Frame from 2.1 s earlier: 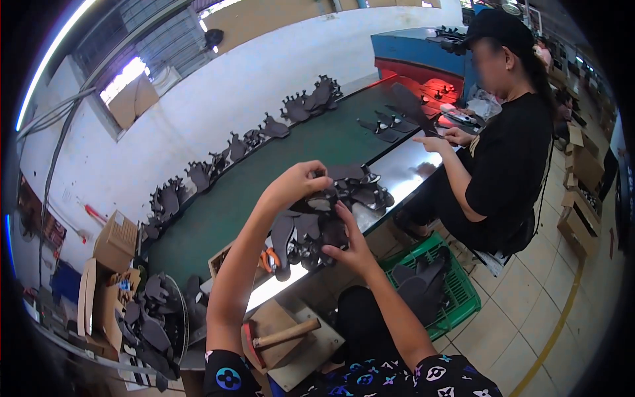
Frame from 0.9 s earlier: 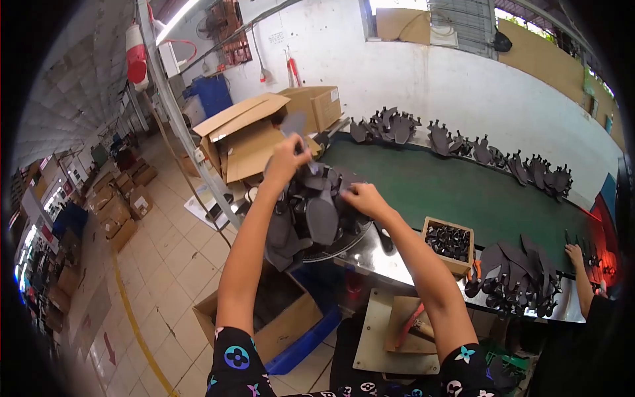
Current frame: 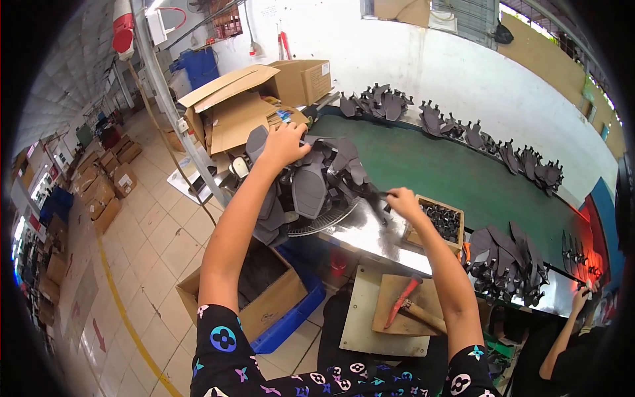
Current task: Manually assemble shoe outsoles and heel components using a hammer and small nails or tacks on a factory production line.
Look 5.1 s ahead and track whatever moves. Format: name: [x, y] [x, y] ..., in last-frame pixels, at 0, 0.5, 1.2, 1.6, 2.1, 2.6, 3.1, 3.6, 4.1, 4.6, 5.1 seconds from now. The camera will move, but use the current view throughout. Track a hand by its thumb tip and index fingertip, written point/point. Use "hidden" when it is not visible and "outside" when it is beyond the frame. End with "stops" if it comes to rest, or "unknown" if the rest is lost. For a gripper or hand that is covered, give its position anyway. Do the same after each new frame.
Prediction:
red-headed hammer with wooden handle: [417, 311] [417, 311] [417, 311] [417, 311] [417, 311] [417, 311] [417, 311] [417, 311] [464, 382] [483, 376] [486, 368]
black heeled shoe sole: [378, 204] [347, 117] [325, 149] [340, 159] [352, 156] stops
black heeled shoe sole: hidden hidden hidden hidden hidden hidden hidden [440, 311] [425, 328] stops
left hand: [308, 145]/[302, 129] [309, 151]/[307, 139] [263, 196]/[253, 194] [249, 196]/[247, 198] [311, 273]/[315, 269] [340, 289]/[342, 303] [384, 292]/[378, 289] [390, 293]/[379, 271] [406, 313]/[396, 275] [426, 212]/[427, 210] [422, 209]/[424, 205]
right hand: [389, 196]/[387, 193] [367, 115]/[354, 120] [333, 151]/[344, 145] [343, 170]/[347, 162] [429, 216]/[426, 209] [498, 338]/[498, 336] [534, 272]/[533, 274] [420, 328]/[444, 302] outside [470, 366]/[462, 372] [473, 361]/[466, 369]

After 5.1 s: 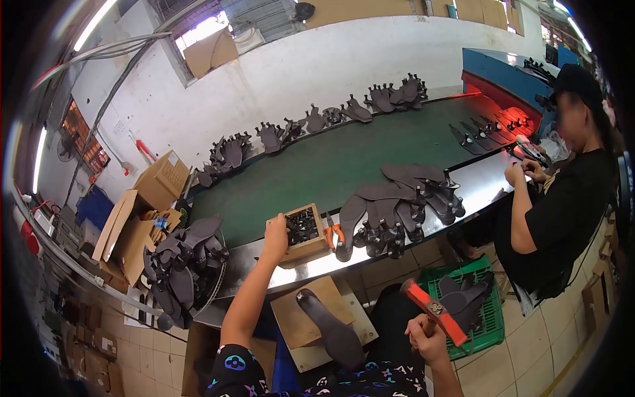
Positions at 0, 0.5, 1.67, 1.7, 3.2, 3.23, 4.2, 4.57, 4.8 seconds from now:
red-headed hammer with wooden handle: [432, 320] [399, 282] [317, 279] [316, 280] [361, 299] [342, 306] [321, 311] stops
black heeled shoe sole: [330, 329] [330, 329] [334, 328] [334, 329] [336, 327] [339, 326] [326, 366] [345, 381] [349, 388]
small black heel tip: hidden [292, 248] [309, 293] [308, 293] [314, 295] [317, 294] [331, 325] [338, 341] [340, 347]
left hand: [284, 226]/[284, 222] [281, 248]/[261, 235] [314, 298]/[309, 287] [314, 298]/[309, 288] [325, 310]/[305, 283] [327, 309]/[308, 281] [327, 342]/[338, 344] [338, 349]/[357, 364] [342, 357]/[357, 370]
right hand: [410, 323]/[411, 332] [368, 294]/[364, 289] [312, 292]/[313, 287] [313, 293]/[313, 287] [336, 312]/[329, 290] [337, 314]/[328, 293] [327, 321]/[315, 323] [345, 326]/[332, 349] [350, 334]/[330, 355]

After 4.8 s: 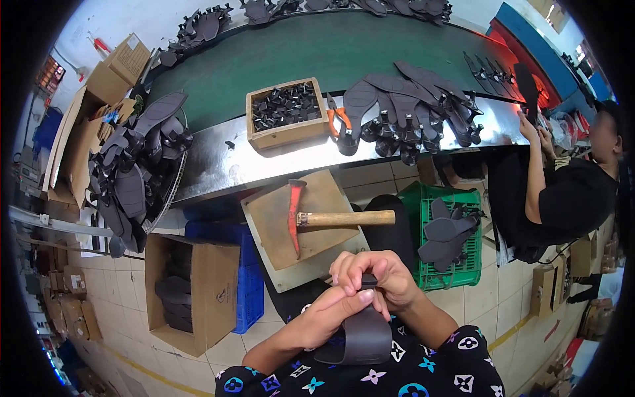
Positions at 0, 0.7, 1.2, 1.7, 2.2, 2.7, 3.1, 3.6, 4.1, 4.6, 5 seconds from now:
black heeled shoe sole: [365, 330] [363, 329] [358, 292] [396, 319] [393, 313] [212, 178] hidden hidden hidden hidden hidden
small black heel tip: [368, 280] [373, 281] [396, 275] [417, 268] [405, 261] hidden hidden hidden hidden hidden hidden
left hand: [370, 294]/[383, 309] [375, 295]/[385, 316] [379, 292]/[385, 304] [415, 279]/[418, 302] [393, 276]/[405, 280] [202, 166]/[203, 162] [228, 154]/[215, 135] [297, 137]/[274, 111] [342, 179]/[332, 154] [338, 182]/[330, 160] [342, 186]/[332, 162]
right hand: [392, 265]/[352, 289] [386, 283]/[361, 284] [375, 276]/[348, 276] [433, 263]/[399, 264] [435, 260]/[394, 260] [443, 188]/[428, 183] [441, 154]/[447, 148] [410, 102]/[421, 95] [413, 121]/[417, 118] [422, 119]/[429, 113] [453, 105]/[453, 103]

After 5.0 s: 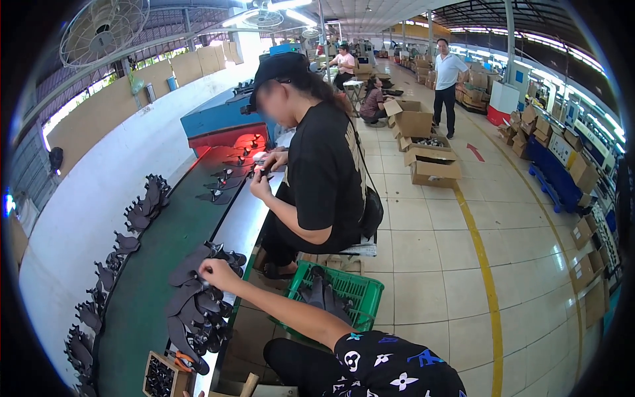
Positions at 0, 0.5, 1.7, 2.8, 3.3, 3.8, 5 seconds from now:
red-headed hammer with wooden handle: [248, 387] [248, 387] [293, 352] [258, 356] outside outside outside
small black heel tip: hidden hidden hidden [181, 375] hidden hidden outside
left hand: outside/[198, 395] [193, 391]/[161, 386] outside [185, 383]/[177, 384] outside outside outside
right hand: [199, 278]/[198, 276] outside [312, 357]/[303, 352] [261, 374]/[251, 368] outside outside outside

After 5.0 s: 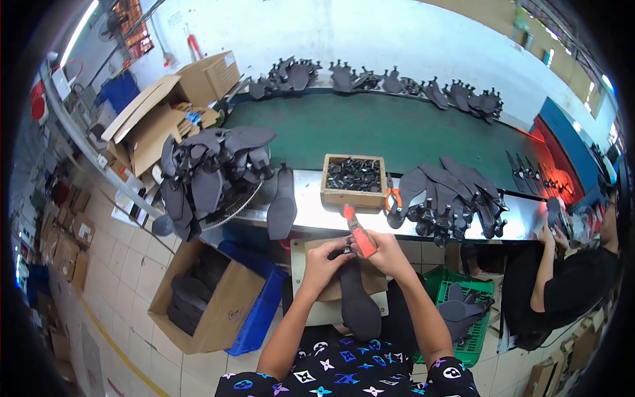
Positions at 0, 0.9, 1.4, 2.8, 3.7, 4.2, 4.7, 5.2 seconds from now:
red-headed hammer with wooden handle: [363, 239] [352, 254] [359, 252] [355, 254] [381, 257] [413, 282] [358, 263] [344, 274]
black heeled shoe sole: [355, 296] [356, 300] [356, 298] [356, 299] [356, 295] [357, 292] [352, 345] [352, 378]
small black heel tip: [346, 249] hidden hidden hidden [350, 252] [350, 251] [357, 308] [374, 347]
left hand: [350, 255]/[346, 243] [348, 256]/[347, 243] [349, 256]/[349, 244] [349, 260]/[349, 242] [349, 264]/[346, 242] [354, 278]/[335, 230] [354, 320]/[359, 317] [363, 359]/[377, 366]
right hand: [356, 247]/[355, 237] [367, 259]/[356, 247] [366, 261]/[357, 245] [365, 260]/[358, 246] [377, 280]/[380, 258] [385, 284]/[382, 273] [366, 271]/[362, 254] [381, 362]/[364, 343]

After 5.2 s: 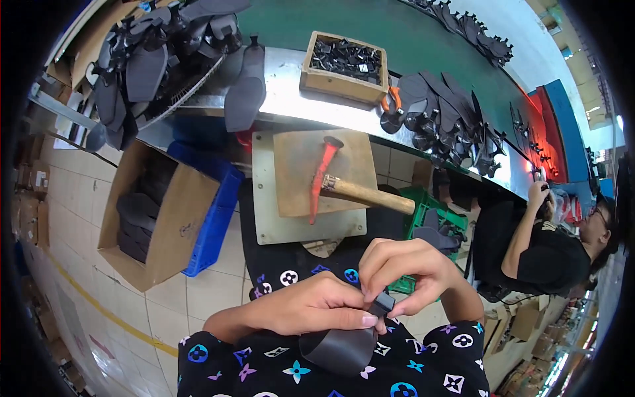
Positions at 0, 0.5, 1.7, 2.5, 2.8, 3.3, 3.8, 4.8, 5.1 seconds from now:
red-headed hammer with wooden handle: [345, 188] [345, 188] [450, 199] [355, 168] [341, 188] [341, 188] [341, 188] [351, 204] [418, 256]
black heeled shoe sole: [347, 337] [357, 338] [348, 208] [357, 289] [368, 334] [372, 238] [259, 68] [256, 78] hidden
black heeled shoe sole: hidden hidden hidden hidden hidden hidden [482, 144] [301, 211] [306, 164]
small black heel tip: [383, 302] hidden [332, 148] [362, 229] [375, 282] [400, 191] hidden hidden hidden
left hand: [370, 321]/[381, 324] [376, 306]/[361, 317] [331, 174]/[323, 140] [354, 251]/[345, 247] [365, 307]/[355, 306] [330, 275]/[340, 246] [247, 79]/[230, 54] [303, 166]/[286, 140] [315, 128]/[296, 99]
right hand: [393, 325]/[371, 297] [412, 280]/[366, 272] [444, 236]/[439, 211] [380, 198]/[384, 176] [385, 276]/[362, 259] [429, 206]/[408, 190] [474, 162]/[479, 164] [378, 228]/[383, 218] [405, 268]/[404, 275]

